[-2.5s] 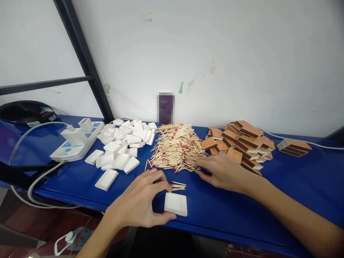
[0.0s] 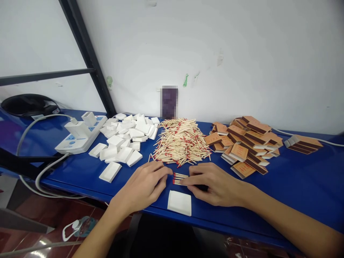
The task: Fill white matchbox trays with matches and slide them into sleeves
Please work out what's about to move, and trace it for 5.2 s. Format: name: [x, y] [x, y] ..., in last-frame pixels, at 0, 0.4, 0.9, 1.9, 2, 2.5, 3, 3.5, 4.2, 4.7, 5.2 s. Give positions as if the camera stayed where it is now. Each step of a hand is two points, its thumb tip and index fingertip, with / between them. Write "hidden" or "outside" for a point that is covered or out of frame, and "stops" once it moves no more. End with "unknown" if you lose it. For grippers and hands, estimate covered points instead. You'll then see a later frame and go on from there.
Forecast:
left hand: [166, 176]/[173, 177] [166, 177]/[174, 177] [166, 177]/[174, 178] [165, 178]/[176, 173] [165, 178]/[177, 173] [164, 177]/[178, 173] [166, 177]/[177, 174] [168, 178]/[178, 171] stops
right hand: [190, 186]/[180, 189] [189, 184]/[178, 183] [189, 186]/[180, 186] [190, 165]/[181, 163] [189, 163]/[181, 160] [186, 164]/[182, 164] [185, 164]/[184, 164] [186, 168]/[180, 169] [187, 164]/[185, 164] [193, 164]/[189, 166] [190, 164]/[185, 165]

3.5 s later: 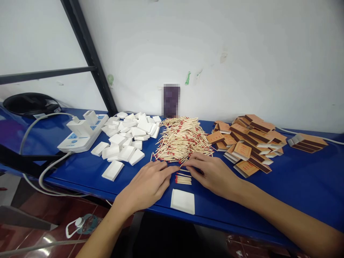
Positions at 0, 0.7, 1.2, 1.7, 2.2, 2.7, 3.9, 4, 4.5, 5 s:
left hand: [170, 176]/[181, 169] [170, 174]/[180, 169] [170, 176]/[180, 170] [170, 175]/[181, 170] [170, 177]/[183, 167] [171, 179]/[186, 168] [173, 176]/[182, 169] [173, 176]/[182, 172] [173, 176]/[179, 173] [173, 179]/[184, 177]
right hand: [188, 166]/[183, 167] [189, 163]/[188, 163] [195, 163]/[191, 165] [193, 163]/[188, 163] [191, 165]/[185, 164] [194, 162]/[187, 163] [188, 173]/[188, 180] [188, 175]/[187, 181] [191, 179]/[185, 173] [191, 180]/[184, 178]

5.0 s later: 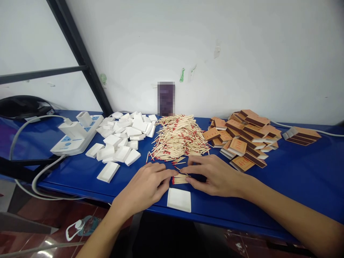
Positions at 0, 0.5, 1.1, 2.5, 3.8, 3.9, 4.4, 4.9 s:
white matchbox tray: [179, 200] [179, 200] [179, 195] stops
bunch of red-tipped matches: [180, 178] [181, 178] [181, 177] [180, 192] [178, 195] stops
small bunch of red-tipped matches: hidden hidden hidden [183, 173] [184, 171] [183, 172] [191, 174] [188, 176]
left hand: [169, 179]/[181, 175] [170, 177]/[178, 172] [178, 204]/[190, 177] [180, 201]/[180, 187] [169, 168]/[158, 182] [170, 171]/[165, 178] [179, 201]/[180, 176] [181, 206]/[182, 173]
right hand: [187, 179]/[181, 177] [185, 183]/[183, 172] [186, 176]/[186, 177] [189, 172]/[178, 172] [190, 174]/[188, 172] [190, 173]/[188, 173] [198, 179]/[196, 173] [196, 181]/[195, 177]

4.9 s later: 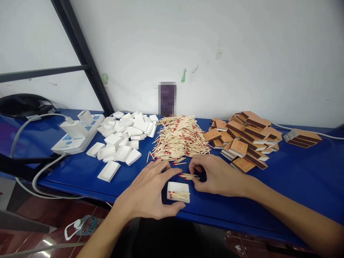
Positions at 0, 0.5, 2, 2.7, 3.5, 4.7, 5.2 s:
white matchbox tray: [178, 192] [178, 189] [178, 189] [179, 189] [178, 183] [177, 180] [176, 178]
bunch of red-tipped matches: [178, 196] [178, 192] [178, 192] [178, 189] [178, 184] [177, 181] [176, 181]
left hand: [181, 206]/[183, 173] [182, 200]/[183, 177] [182, 200]/[177, 185] [183, 200]/[173, 185] [181, 194]/[175, 179] [180, 190]/[178, 178] [179, 186]/[178, 175]
right hand: [196, 181]/[195, 177] [190, 177]/[189, 176] [196, 178]/[198, 180] [185, 184]/[187, 187] [187, 180]/[189, 182] [183, 176]/[186, 177] [182, 173]/[184, 175]

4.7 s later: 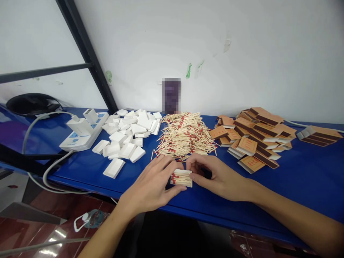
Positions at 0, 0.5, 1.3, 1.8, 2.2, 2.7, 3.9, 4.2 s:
white matchbox tray: [182, 178] [181, 176] [180, 174] [181, 175] [181, 177] [184, 185] stops
bunch of red-tipped matches: [182, 179] [181, 179] [180, 177] [180, 178] [180, 180] [184, 189] stops
small bunch of red-tipped matches: hidden hidden hidden hidden hidden [185, 161] [181, 168] [181, 169]
left hand: [185, 188]/[183, 176] [184, 184]/[183, 173] [183, 179]/[179, 169] [184, 182]/[179, 170] [185, 186]/[177, 179] [190, 199]/[178, 184] [168, 162]/[174, 162] [169, 165]/[172, 159]
right hand: [189, 174]/[192, 175] [188, 171]/[190, 173] [189, 179]/[182, 175] [190, 180]/[188, 183] [191, 181]/[190, 186] [194, 164]/[187, 161] [188, 166]/[183, 164] [188, 165]/[180, 160]

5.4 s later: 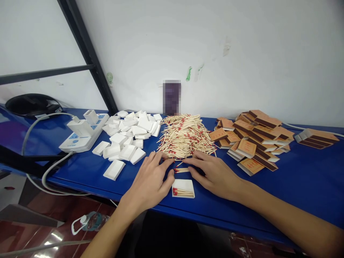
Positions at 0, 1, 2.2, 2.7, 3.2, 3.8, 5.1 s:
left hand: [173, 170]/[177, 162] [174, 173]/[181, 165] [175, 177]/[189, 163] [173, 176]/[186, 166] [166, 170]/[172, 176] [166, 171]/[173, 175] [182, 196]/[174, 177]
right hand: [190, 166]/[182, 164] [190, 169]/[183, 170] [191, 168]/[183, 165] [191, 170]/[183, 171] [191, 172]/[181, 171] [192, 173]/[179, 172] [193, 177]/[182, 176]

